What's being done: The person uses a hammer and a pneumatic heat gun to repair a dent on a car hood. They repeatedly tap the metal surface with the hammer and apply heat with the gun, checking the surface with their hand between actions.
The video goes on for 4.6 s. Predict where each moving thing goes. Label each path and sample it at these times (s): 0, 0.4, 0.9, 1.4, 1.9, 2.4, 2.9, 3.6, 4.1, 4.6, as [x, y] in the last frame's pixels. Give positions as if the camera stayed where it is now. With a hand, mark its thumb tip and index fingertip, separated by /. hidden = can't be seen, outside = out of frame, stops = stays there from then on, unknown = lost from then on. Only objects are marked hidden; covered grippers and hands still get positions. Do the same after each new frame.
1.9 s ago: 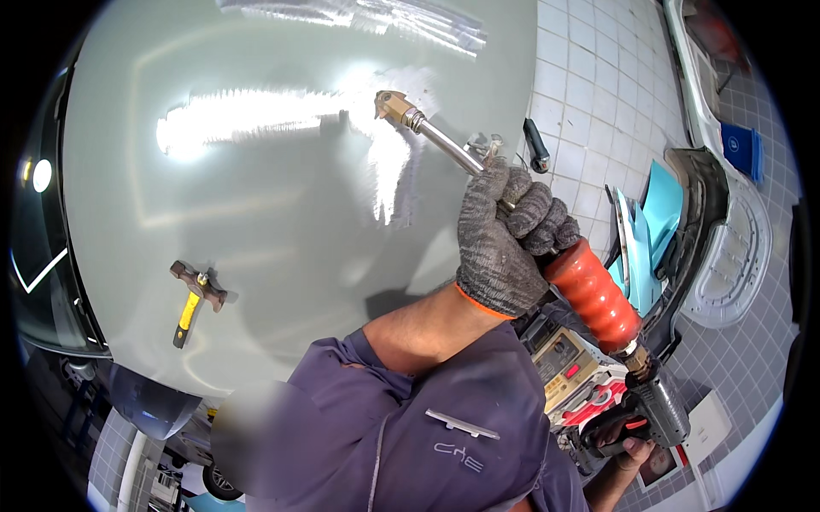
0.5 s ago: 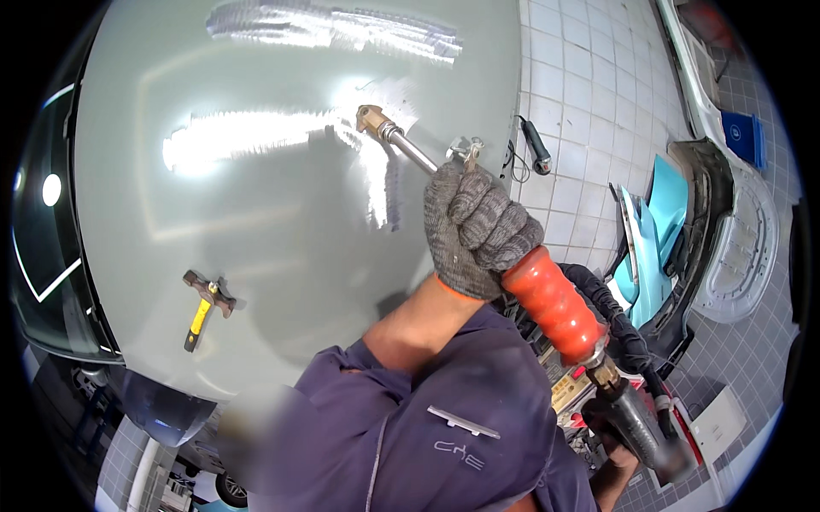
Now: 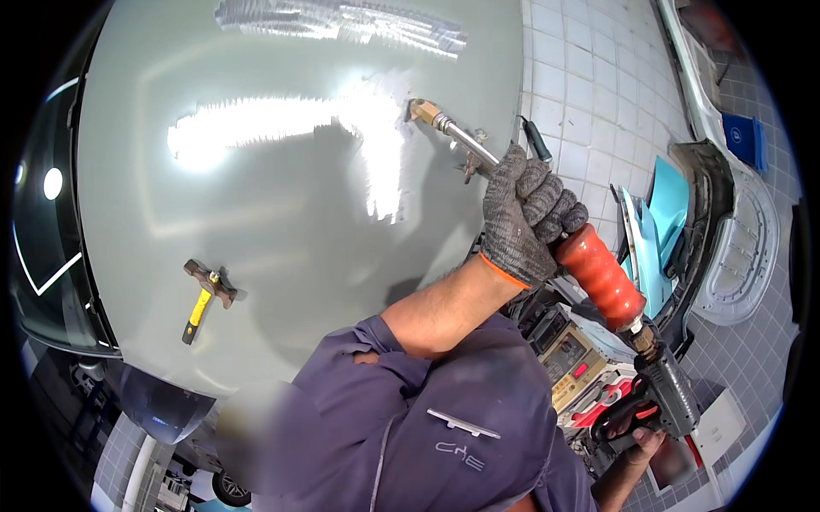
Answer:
dent puller gun with orange sliding weight: [598, 278] [601, 262] [603, 270] [580, 261] [616, 303] [591, 265] [576, 260] [609, 314] [593, 278] [568, 255]
left hand: [515, 145]/[518, 193] [515, 127]/[519, 173] [575, 179]/[589, 188] [475, 132]/[506, 174] [529, 158]/[554, 202] [484, 125]/[506, 166] [534, 153]/[553, 168] [515, 170]/[539, 217] [498, 146]/[517, 181] [544, 164]/[553, 182]
right hand: [642, 432]/[641, 398] [650, 427]/[648, 394] [655, 423]/[651, 390] [641, 408]/[616, 396] [634, 435]/[646, 395] [640, 424]/[642, 386] [634, 429]/[635, 389] [635, 442]/[637, 413] [634, 429]/[632, 404] [630, 435]/[628, 411]

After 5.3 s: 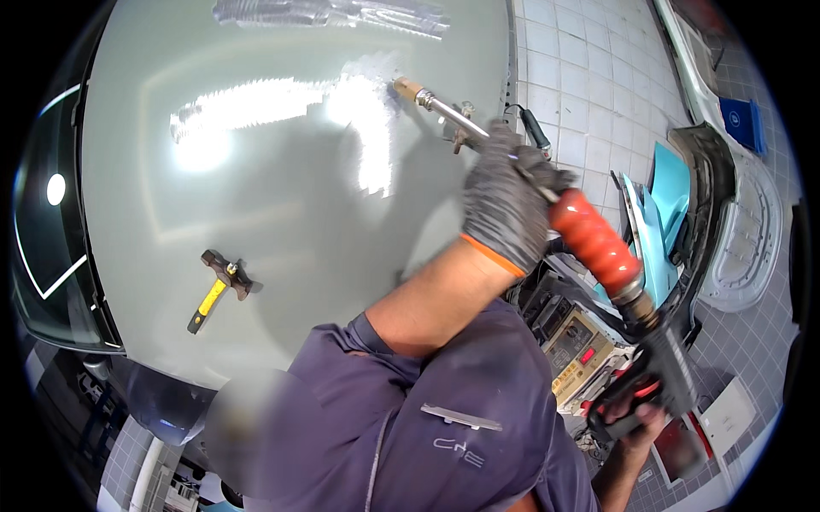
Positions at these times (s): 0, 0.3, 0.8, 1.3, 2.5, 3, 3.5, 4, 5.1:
dent puller gun with orange sliding weight: [596, 243] [595, 252] [583, 254] [579, 253] [562, 265] [595, 290] [651, 359] [665, 361] [641, 381]
left hand: [497, 119]/[519, 144] [492, 120]/[502, 168] [477, 129]/[488, 169] [551, 167]/[558, 182] [454, 138]/[460, 184] [569, 213]/[578, 211] [712, 385]/[707, 348] [364, 320]/[316, 301] [291, 204]/[256, 172]
right hand: [641, 411]/[637, 376] [649, 403]/[636, 390] [647, 413]/[636, 399] [639, 408]/[629, 393] [633, 418]/[633, 385] [634, 426]/[637, 393] [598, 415]/[592, 395] [567, 408]/[560, 417] [538, 418]/[529, 426]

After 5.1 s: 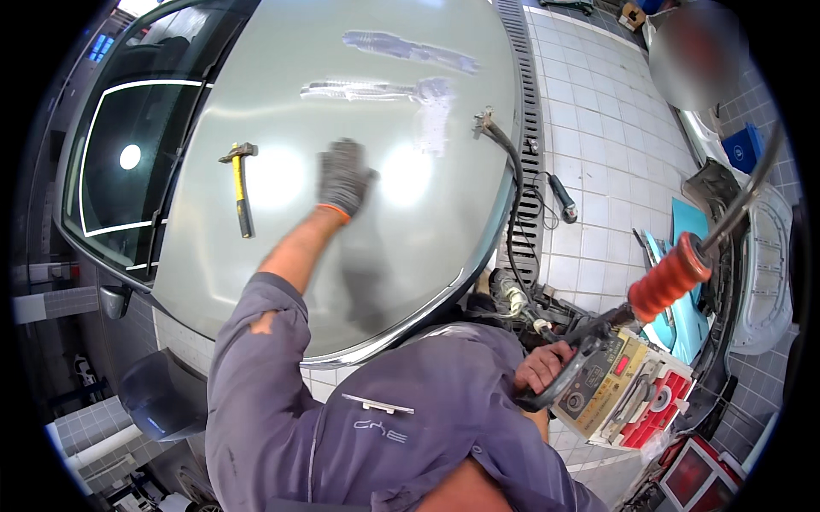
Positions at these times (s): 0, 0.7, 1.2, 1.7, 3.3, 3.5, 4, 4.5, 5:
dent puller gun with orange sliding weight: [668, 278] [602, 174] [622, 141] [614, 132] [546, 107] [517, 90] [492, 71] [470, 66] [469, 66]
left hand: [372, 172]/[354, 143] [443, 155]/[453, 121] [447, 131]/[442, 95] [438, 117]/[419, 82] [433, 49]/[454, 78] [417, 56]/[432, 80] [397, 57]/[411, 57] [373, 61]/[392, 72] [387, 60]/[401, 70]
right hand: [579, 361]/[571, 370] [604, 261]/[593, 260] [613, 238]/[607, 224] [612, 231]/[609, 231] [694, 246]/[679, 219] [670, 171]/[653, 159] [609, 90]/[604, 99] [619, 86]/[612, 96] [625, 95]/[615, 106]

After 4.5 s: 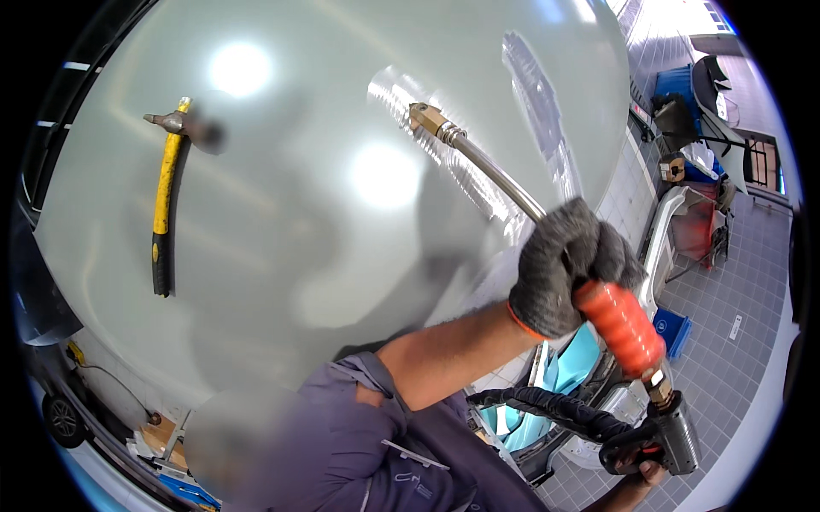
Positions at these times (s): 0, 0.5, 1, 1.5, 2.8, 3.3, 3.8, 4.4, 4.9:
dent puller gun with orange sliding weight: [620, 328] [619, 321] [579, 341] [598, 333] [621, 323] [617, 307] [625, 309] [640, 328] [625, 331]
left hand: [565, 196]/[569, 260] [575, 210]/[579, 265] [475, 173]/[500, 243] [521, 175]/[523, 234] [587, 220]/[590, 250] [604, 236]/[604, 238] [539, 178]/[566, 224] [591, 204]/[592, 242] [569, 211]/[571, 259]
right hand: [652, 447]/[644, 423] [646, 454]/[637, 431] [604, 469]/[617, 442] [635, 460]/[626, 433] [643, 458]/[643, 425] [647, 436]/[647, 402] [654, 438]/[653, 409] [657, 437]/[651, 402] [647, 450]/[647, 414]

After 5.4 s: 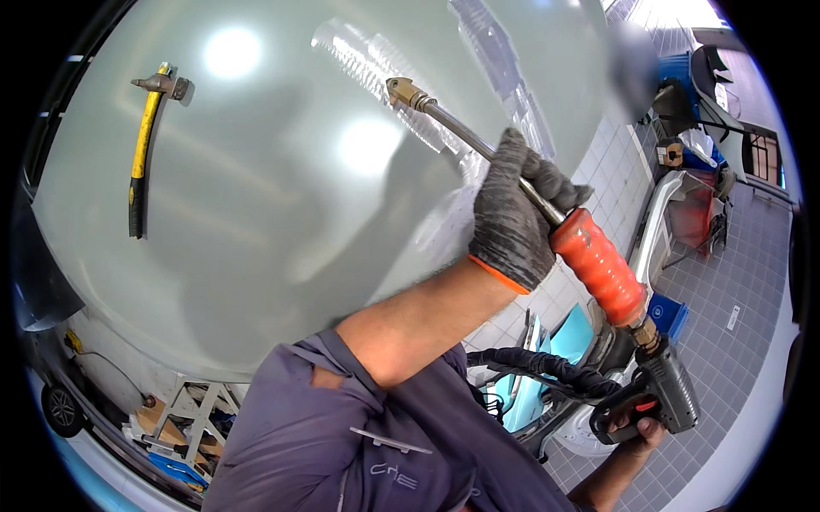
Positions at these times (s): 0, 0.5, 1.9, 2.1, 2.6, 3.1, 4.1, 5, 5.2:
dent puller gun with orange sliding weight: [598, 266] [592, 257] [573, 277] [576, 311] [587, 286] [588, 278] [576, 284] [586, 307] [583, 302]
left hand: [523, 133]/[535, 170] [570, 176]/[575, 177] [498, 139]/[510, 188] [496, 160]/[499, 217] [510, 151]/[527, 184] [541, 165]/[552, 184] [481, 137]/[514, 186] [520, 165]/[516, 223] [517, 167]/[512, 221]
right hand: [639, 422]/[639, 381] [638, 409]/[630, 381] [605, 427]/[597, 400] [597, 446]/[612, 410] [614, 437]/[619, 402] [625, 436]/[637, 390] [612, 423]/[595, 404] [607, 442]/[610, 412] [607, 439]/[612, 408]

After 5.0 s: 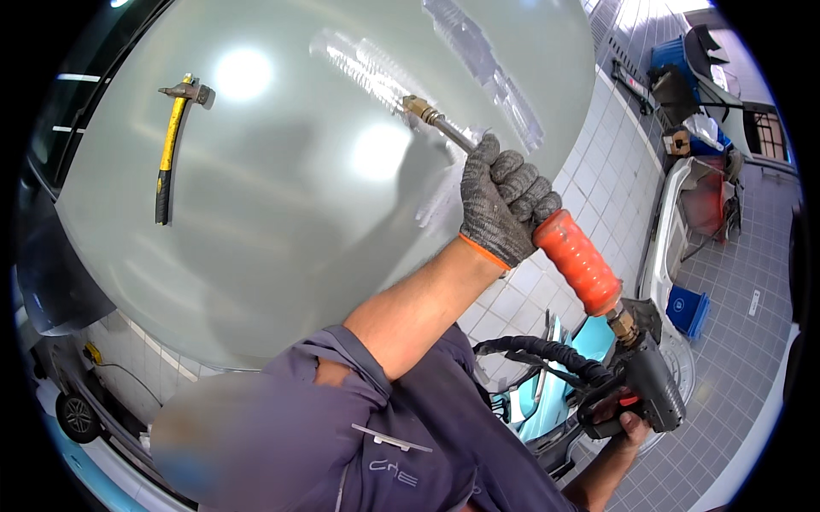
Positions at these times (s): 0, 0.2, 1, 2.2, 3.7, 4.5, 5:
dent puller gun with orange sliding weight: [578, 262] [574, 257] [572, 253] [585, 277] [565, 270] [561, 345] outside
left hand: [491, 132]/[494, 183] [490, 136]/[491, 182] [549, 182]/[558, 184] [501, 153]/[518, 193] [469, 153]/[502, 187] [555, 204]/[552, 219] outside
right hand: [623, 415]/[625, 384] [624, 411]/[626, 379] [623, 406]/[622, 375] [625, 417]/[621, 391] [612, 412]/[609, 383] [560, 466]/[553, 450] outside

